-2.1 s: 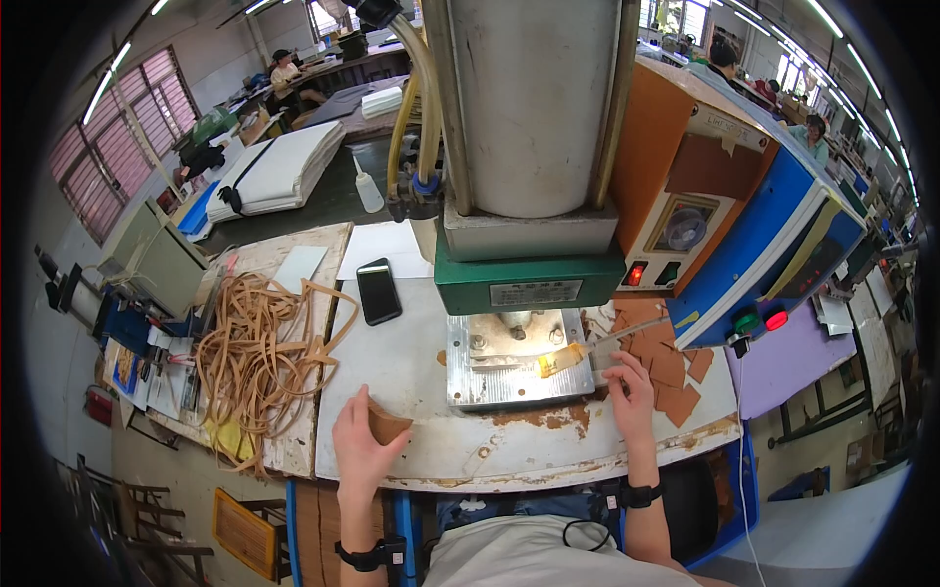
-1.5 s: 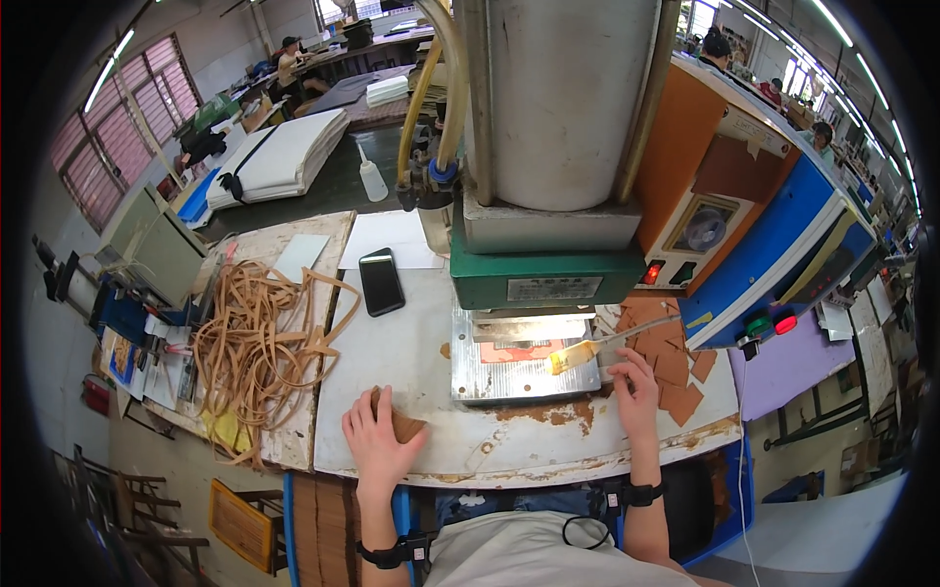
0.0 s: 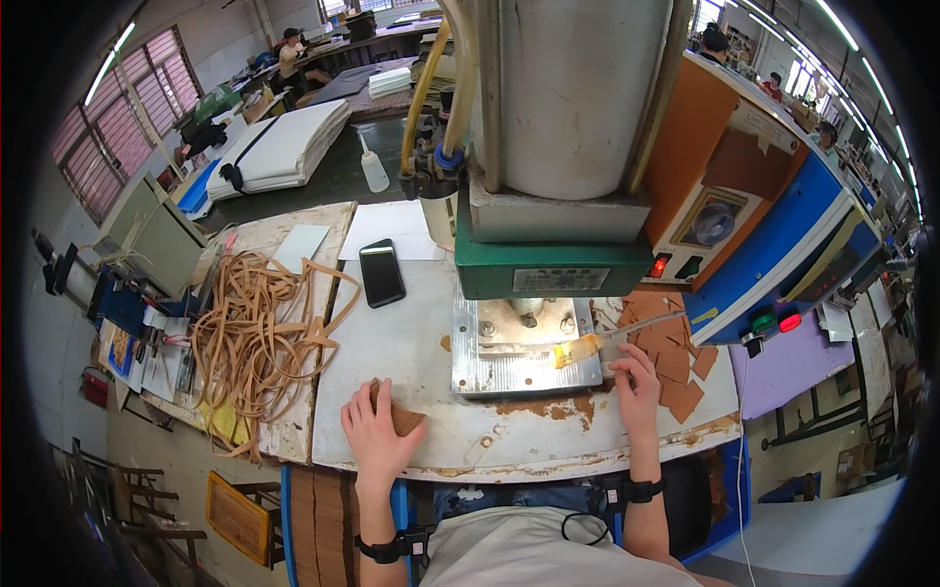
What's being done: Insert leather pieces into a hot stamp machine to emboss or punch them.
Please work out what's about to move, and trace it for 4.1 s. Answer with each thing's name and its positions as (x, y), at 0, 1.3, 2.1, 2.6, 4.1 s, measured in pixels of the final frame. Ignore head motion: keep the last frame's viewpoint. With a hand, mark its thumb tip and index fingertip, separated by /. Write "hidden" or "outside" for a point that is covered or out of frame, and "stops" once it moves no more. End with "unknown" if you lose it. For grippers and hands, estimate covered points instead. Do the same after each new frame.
stack of brown leather pieces: hidden (400, 413) (404, 416) (412, 416) (381, 407)

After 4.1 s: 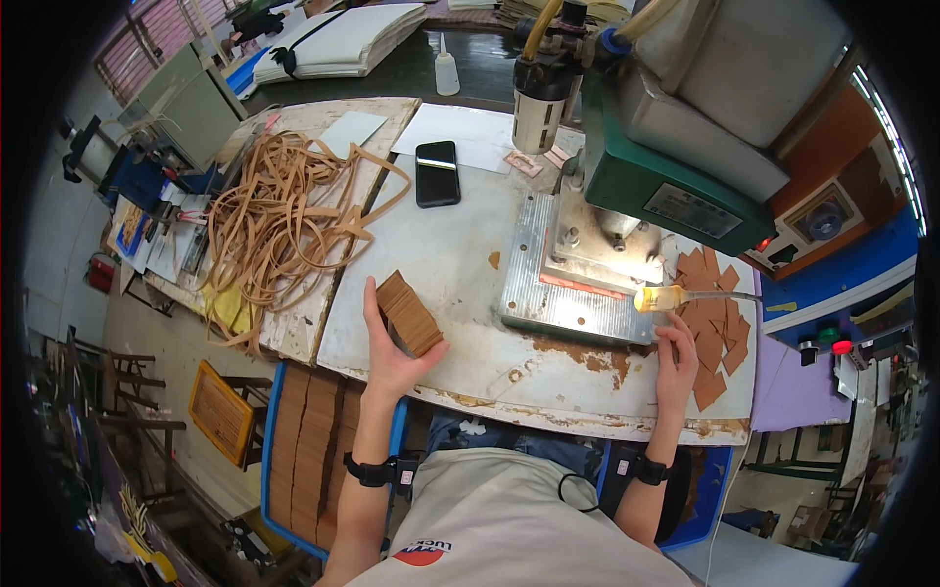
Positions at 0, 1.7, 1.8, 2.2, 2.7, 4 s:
stack of brown leather pieces: (408, 314) (421, 347) stops
left hand: (443, 345)/(368, 277) (445, 384)/(387, 299) (445, 384)/(388, 299) (447, 381)/(396, 298) stops
right hand: (666, 340)/(661, 337) (450, 332)/(433, 309) (462, 331)/(444, 310) (619, 288)/(595, 274) (634, 251)/(609, 231) (651, 261)/(623, 242)

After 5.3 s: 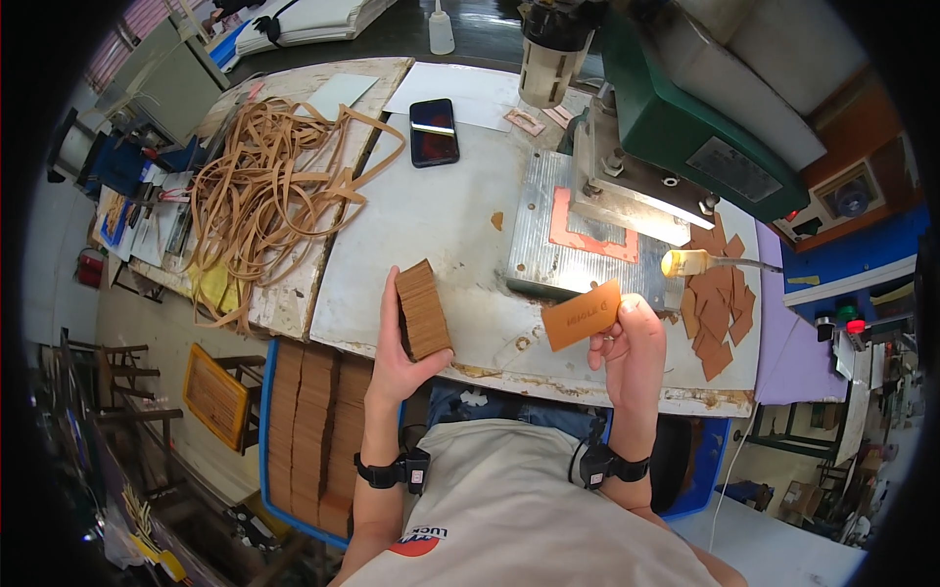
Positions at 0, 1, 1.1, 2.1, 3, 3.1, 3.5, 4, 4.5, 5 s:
embossed tan leather label: (582, 316) (565, 326) (564, 324) (584, 313) (589, 324) (589, 324) (591, 319) (595, 330) (597, 338) (595, 340)
right hand: (628, 300)/(608, 310) (617, 314)/(597, 323) (614, 314)/(596, 322) (613, 322)/(584, 309) (622, 325)/(589, 314) (622, 325)/(589, 314) (614, 325)/(585, 312) (605, 325)/(598, 314) (607, 332)/(608, 333) (605, 334)/(609, 339)

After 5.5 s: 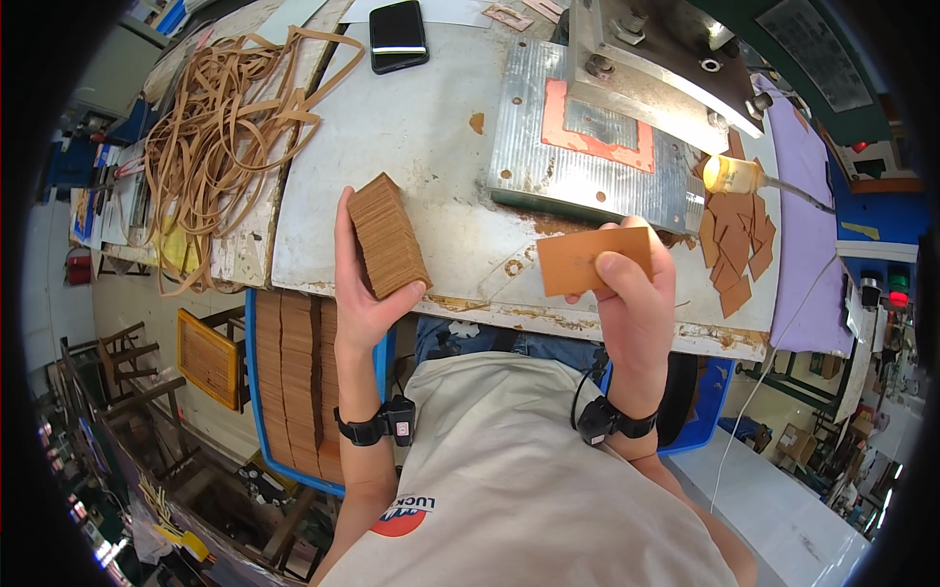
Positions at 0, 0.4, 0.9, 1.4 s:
embossed tan leather label: (593, 260) (547, 263) (575, 269) (618, 263)
right hand: (606, 255)/(604, 256) (547, 258)/(554, 248) (572, 243)/(561, 243) (634, 214)/(616, 277)

